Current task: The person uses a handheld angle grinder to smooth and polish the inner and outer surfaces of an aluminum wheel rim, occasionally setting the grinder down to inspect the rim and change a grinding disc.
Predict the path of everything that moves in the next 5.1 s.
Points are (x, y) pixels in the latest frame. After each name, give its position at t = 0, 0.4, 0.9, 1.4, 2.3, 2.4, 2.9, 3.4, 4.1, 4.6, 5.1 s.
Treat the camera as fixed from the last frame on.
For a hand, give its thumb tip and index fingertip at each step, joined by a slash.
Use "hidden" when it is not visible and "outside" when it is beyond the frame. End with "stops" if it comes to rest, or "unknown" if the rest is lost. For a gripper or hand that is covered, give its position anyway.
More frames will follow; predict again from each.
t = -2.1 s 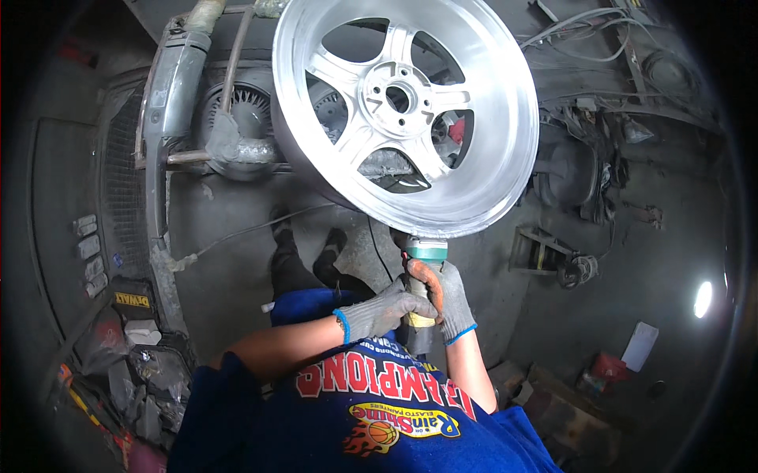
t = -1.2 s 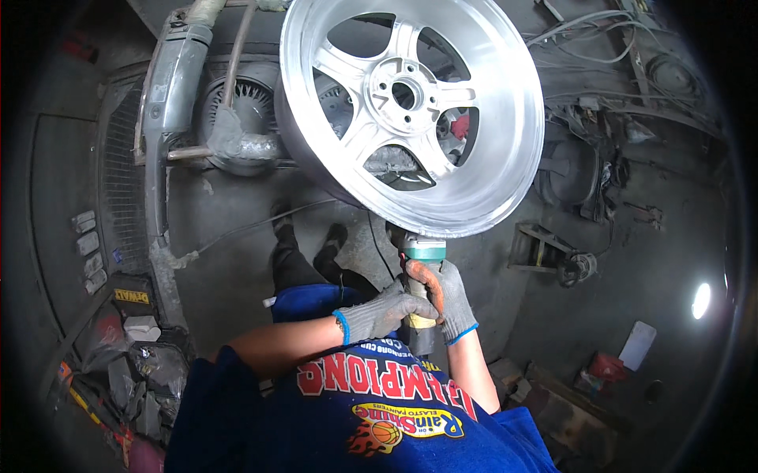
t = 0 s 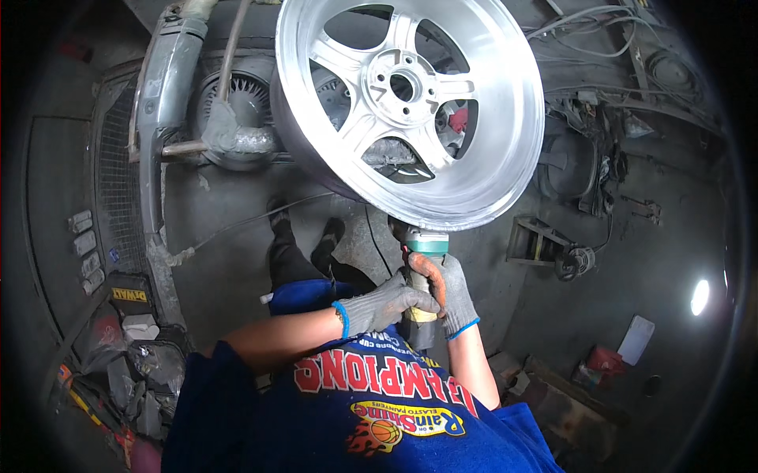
angle grinder: (424, 276) (426, 275) (418, 277) (420, 274) (417, 275) (417, 277) (422, 275) (422, 276) (423, 275) (426, 273) (461, 278)
left hand: (435, 308)/(441, 297) (433, 310)/(439, 300) (433, 308)/(438, 301) (433, 311)/(439, 298) (432, 312)/(437, 298) (432, 311)/(437, 297) (434, 310)/(438, 297) (437, 310)/(440, 297) (438, 309)/(441, 295) (442, 307)/(444, 294) (444, 345)/(445, 323)
right hand: (416, 258)/(412, 258) (417, 258)/(410, 252) (410, 265)/(406, 257) (414, 258)/(408, 255) (410, 261)/(403, 258) (411, 263)/(403, 259) (412, 260)/(407, 257) (414, 258)/(407, 256) (415, 264)/(409, 258) (420, 261)/(412, 255) (463, 272)/(453, 266)

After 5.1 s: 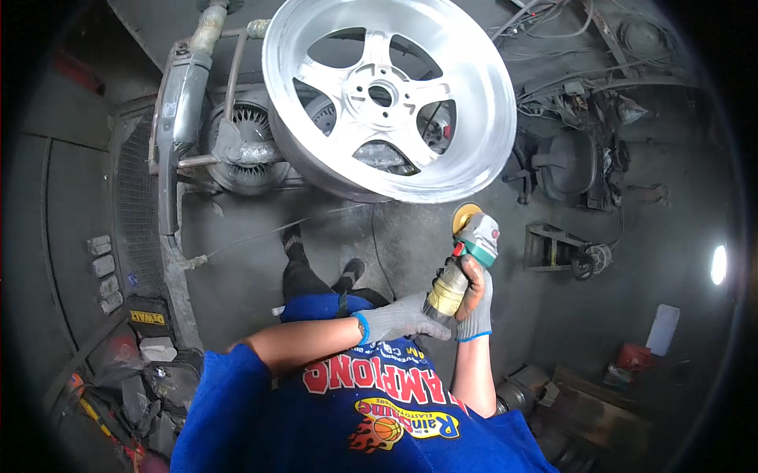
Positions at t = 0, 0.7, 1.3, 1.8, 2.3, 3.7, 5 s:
angle grinder: (459, 270) (488, 308) (509, 321) (500, 309) (494, 308) (497, 312) (512, 178)
gray grinding disc with worn edge: (465, 219) (525, 280) (542, 293) (533, 284) (528, 281) (526, 293) (517, 153)
left hand: (449, 336)/(449, 316) (441, 330)/(452, 301) (479, 360)/(474, 327) (471, 347)/(468, 313) (468, 345)/(464, 313) (478, 342)/(474, 319) (518, 197)/(504, 185)
right hand: (461, 264)/(452, 260) (507, 318)/(497, 293) (535, 341)/(520, 303) (542, 305)/(529, 281) (540, 297)/(530, 278) (532, 305)/(527, 288) (549, 223)/(539, 222)

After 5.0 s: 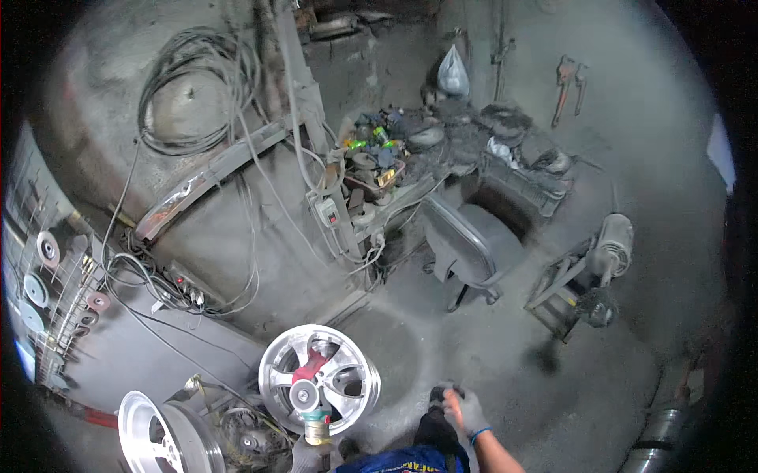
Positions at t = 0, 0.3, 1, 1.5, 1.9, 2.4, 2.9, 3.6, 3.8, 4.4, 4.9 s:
angle grinder: (315, 426) (330, 430) (322, 385) (324, 373) (320, 366) (322, 350) (319, 340) (325, 337) (328, 338) (343, 311) (351, 311)
gray grinding disc with worn edge: (304, 395) (309, 409) (309, 369) (308, 356) (303, 355) (300, 341) (297, 329) (298, 322) (303, 325) (325, 290) (344, 284)
grinding disc with yellow label: hidden hidden hidden hidden hidden hidden (374, 161) (405, 133) (409, 131) (383, 198) (380, 218)
left hand: (330, 442)/(319, 435) (353, 415)/(338, 415) (338, 363)/(325, 368) (340, 355)/(327, 361) (336, 340)/(324, 349) (336, 316)/(324, 328) (336, 313)/(324, 325) (336, 310)/(324, 322) (339, 313)/(327, 325) (366, 312)/(350, 325) (371, 318)/(350, 323)
right hand: (442, 395)/(443, 391) (460, 306)/(467, 298) (446, 240)/(462, 220) (442, 235)/(460, 217) (417, 199)/(424, 190) (370, 200)/(373, 201) (381, 162)/(378, 164) (401, 130)/(393, 129) (406, 128)/(397, 127) (378, 196)/(370, 203) (375, 218)/(368, 225)

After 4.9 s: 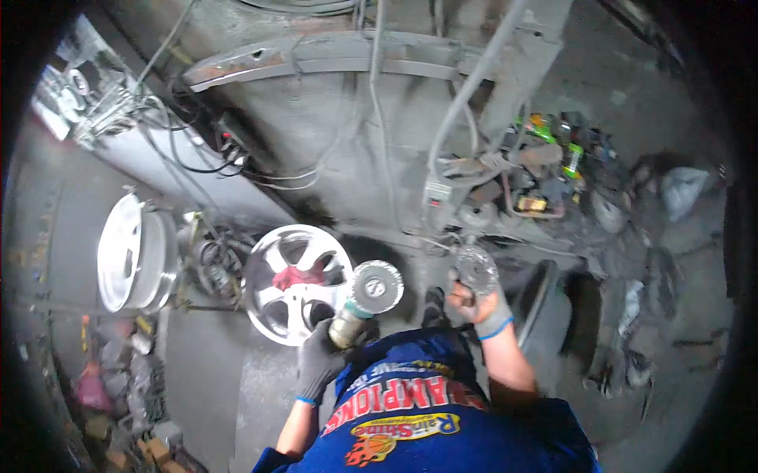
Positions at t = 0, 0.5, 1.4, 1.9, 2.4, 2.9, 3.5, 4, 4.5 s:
angle grinder: (352, 319) (323, 356) (336, 418) (302, 428) (297, 429) (304, 432) (320, 451) (345, 446) (331, 434)
gray grinding disc with worn edge: (375, 287) (345, 329) (345, 389) (281, 397) (279, 395) (291, 403) (335, 435) (360, 422) (326, 435)
grinding disc with yellow label: (476, 270) (445, 331) (363, 370) outside outside outside (363, 437) (378, 395) (350, 379)
left hand: (357, 347)/(340, 326) (322, 381)/(308, 356) (344, 448)/(338, 421) (308, 454)/(304, 430) (304, 455)/(299, 429) (306, 458)/(303, 433) (322, 459)/(317, 429) outside/(352, 446) (321, 442)/(342, 443)
right hand: (472, 264)/(459, 261) (459, 324)/(419, 307) (381, 411)/(375, 380) outside outside outside outside/(366, 432) (375, 434)/(380, 401) (356, 411)/(349, 388)

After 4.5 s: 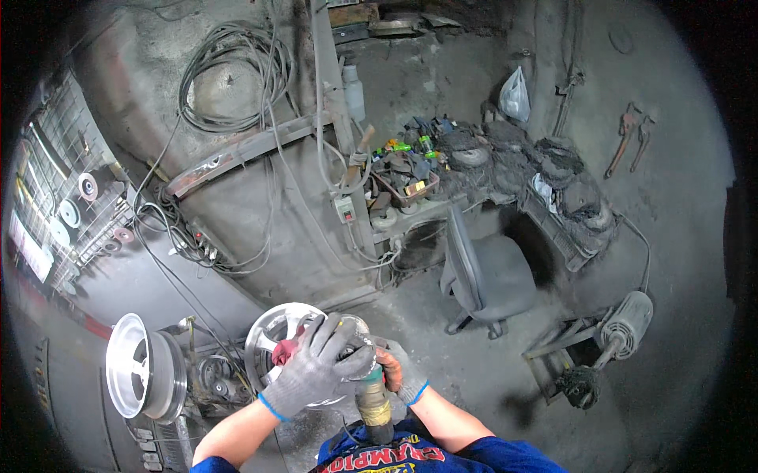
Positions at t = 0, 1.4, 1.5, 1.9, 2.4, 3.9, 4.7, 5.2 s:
angle grinder: (372, 395) (337, 357) (336, 355) (339, 315) (352, 279) (353, 261) (359, 272) (363, 273)
gray grinding disc with worn edge: (353, 355) (298, 314) (297, 309) (316, 268) hidden hidden (328, 228) (288, 246)
grinding disc with yellow label: (353, 326) (319, 295) (315, 291) (315, 267) (315, 240) (314, 235) (314, 249) (328, 256)
left hand: (356, 376)/(367, 349) (324, 344)/(291, 299) (322, 329)/(291, 307) (324, 299)/(328, 266) (334, 264)/(325, 236) (327, 246)/(323, 228) (325, 241)/(306, 239) (284, 254)/(284, 257)
right hand: (374, 350)/(360, 342) (341, 316)/(328, 314) (337, 314)/(324, 312) (329, 281)/(324, 277) (329, 249)/(322, 252) (328, 236)/(319, 244) (345, 244)/(331, 255) (349, 243)/(340, 259)

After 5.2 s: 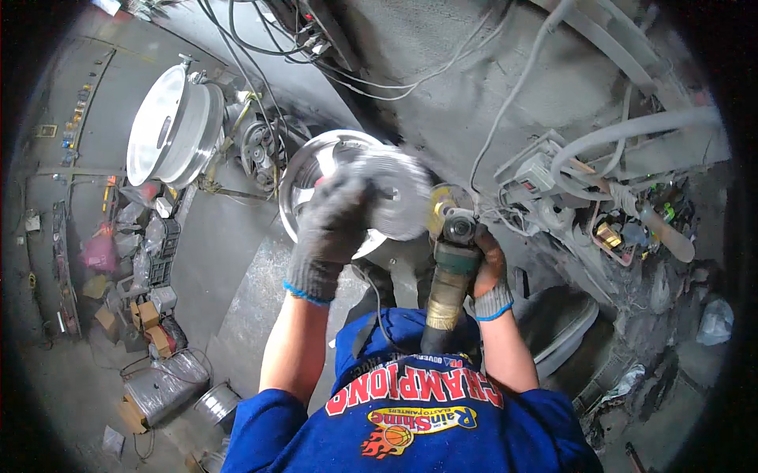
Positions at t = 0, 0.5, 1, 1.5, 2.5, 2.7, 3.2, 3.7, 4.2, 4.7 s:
angle grinder: (450, 278) (438, 287) (477, 320) (530, 322) (554, 327) (542, 330) (544, 336) (540, 342) (552, 342) (555, 344)
gray grinding disc with worn edge: (388, 193) (344, 222) (479, 234) (591, 211) hidden hidden (612, 229) stops
grinding disc with yellow label: (448, 206) (441, 224) (518, 278) (558, 281) (583, 290) (577, 292) (577, 298) (568, 303) (579, 306) (585, 310)
dusty gray grinding disc: hidden hidden hidden hidden (616, 227) (621, 240) (571, 200) (600, 187) (600, 187) hidden
brown-gray grinding disc with metal center: hidden hidden hidden hidden hidden hidden hidden hidden (624, 161) (657, 224)
left hand: (374, 189)/(379, 178) (336, 233)/(337, 226) (474, 224)/(478, 221) (596, 200)/(589, 195) (596, 210)/(598, 205) (608, 234)/(605, 227) (565, 193)/(560, 195) (603, 168)/(604, 155) (621, 155)/(619, 150) (649, 210)/(651, 204)
right hand: (483, 231)/(457, 221) (471, 250)/(447, 240) (524, 317)/(509, 289) (560, 319)/(550, 294) (583, 324)/(574, 301) (579, 332)/(574, 305) (578, 342)/(574, 316) (568, 342)/(562, 321) (579, 347)/(573, 321) (583, 352)/(579, 316)

